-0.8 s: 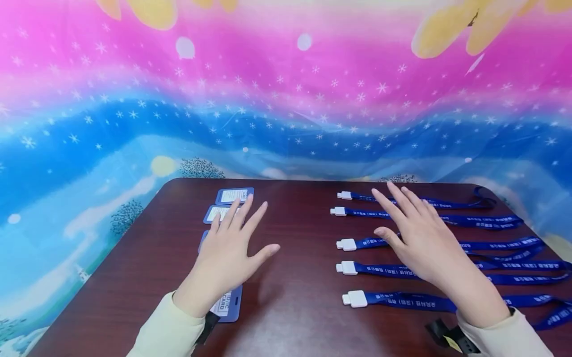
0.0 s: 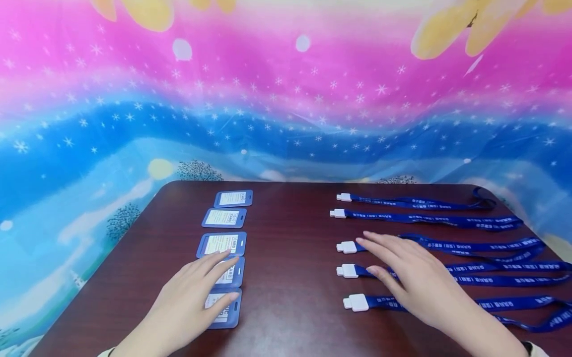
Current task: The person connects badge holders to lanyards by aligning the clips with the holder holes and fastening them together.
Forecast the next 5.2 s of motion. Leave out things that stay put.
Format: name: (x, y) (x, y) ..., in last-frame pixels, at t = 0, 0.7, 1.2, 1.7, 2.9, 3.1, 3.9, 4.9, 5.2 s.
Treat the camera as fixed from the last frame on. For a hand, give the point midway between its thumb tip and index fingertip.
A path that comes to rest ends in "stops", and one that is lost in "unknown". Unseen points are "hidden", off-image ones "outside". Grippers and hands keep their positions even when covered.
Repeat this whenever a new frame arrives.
blue lanyard with white clip: (474, 304) (474, 304) (470, 310) (468, 307) (440, 304) (436, 303) (409, 297) (376, 294) (375, 294)
left hand: (240, 279) (231, 298) (226, 311) (223, 314) (223, 317) stops
right hand: (366, 257) (361, 304) (361, 310) (358, 307) (319, 301) (315, 301) (285, 302) (254, 305) (253, 307)

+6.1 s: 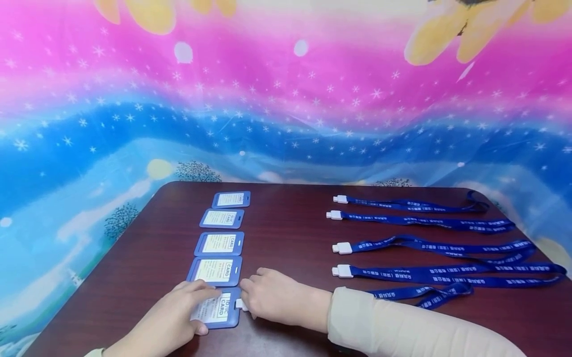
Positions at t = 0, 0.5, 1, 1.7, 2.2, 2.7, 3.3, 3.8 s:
blue lanyard with white clip: (370, 293) (371, 296) (368, 295) (355, 301) stops
left hand: (218, 317) (217, 316) (215, 319) (215, 305) (221, 288) (221, 284) (223, 272) (227, 264)
right hand: (252, 304) (247, 308) (247, 311) (267, 305) (296, 294) (318, 282) (340, 270) (345, 269)

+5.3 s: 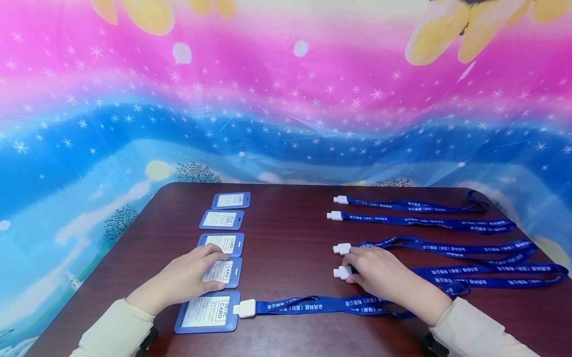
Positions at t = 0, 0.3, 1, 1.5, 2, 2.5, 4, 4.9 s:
blue lanyard with white clip: (450, 273) (450, 273) (444, 271) (427, 270) (411, 268) (385, 265) (355, 266) (354, 268)
right hand: (349, 277) (348, 277) (340, 272) (320, 271) (304, 273) (279, 270) (251, 270) (251, 271)

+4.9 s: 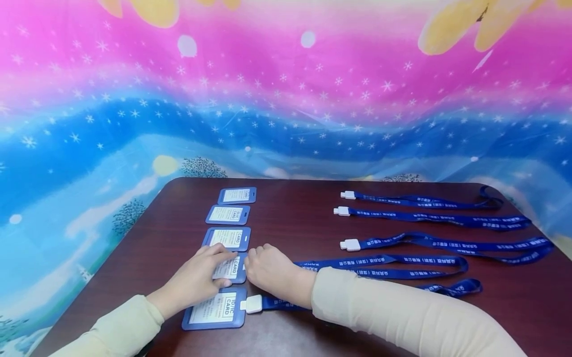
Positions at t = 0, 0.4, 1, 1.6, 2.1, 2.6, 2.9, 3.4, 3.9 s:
blue lanyard with white clip: (362, 265) (367, 269) (371, 270) (374, 267) (356, 276) stops
left hand: (236, 272) (236, 272) (236, 272) (237, 273) (235, 270) (236, 265) (236, 264) (234, 262) (233, 253)
right hand: (257, 266) (257, 268) (257, 268) (256, 267) (266, 270) (296, 260) (318, 254) (344, 248) (353, 249)

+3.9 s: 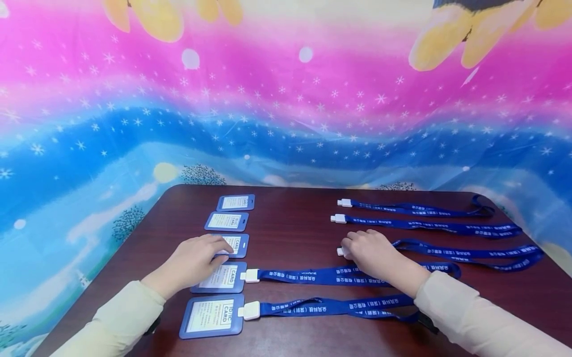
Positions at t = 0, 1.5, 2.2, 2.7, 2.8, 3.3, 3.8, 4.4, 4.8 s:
blue lanyard with white clip: (445, 253) (436, 253) (407, 252) (394, 250) (390, 250) (367, 248) (356, 247) stops
left hand: (231, 259) (234, 247) (233, 247) unknown
right hand: (349, 255) (338, 252) (309, 246) (293, 243) (288, 243) (266, 242) (256, 242) (254, 246) (254, 246)

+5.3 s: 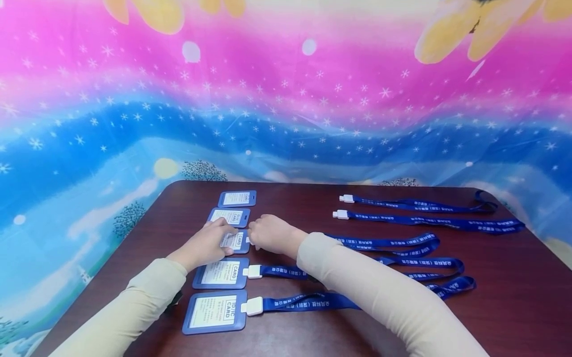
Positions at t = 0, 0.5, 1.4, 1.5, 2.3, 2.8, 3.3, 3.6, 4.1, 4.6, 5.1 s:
left hand: (237, 243) (237, 243) (230, 244) (230, 244) (230, 248) (230, 244) (233, 225) (237, 217) (242, 218) stops
right hand: (255, 243) (254, 244) (298, 223) (304, 222) (342, 212) (344, 215) stops

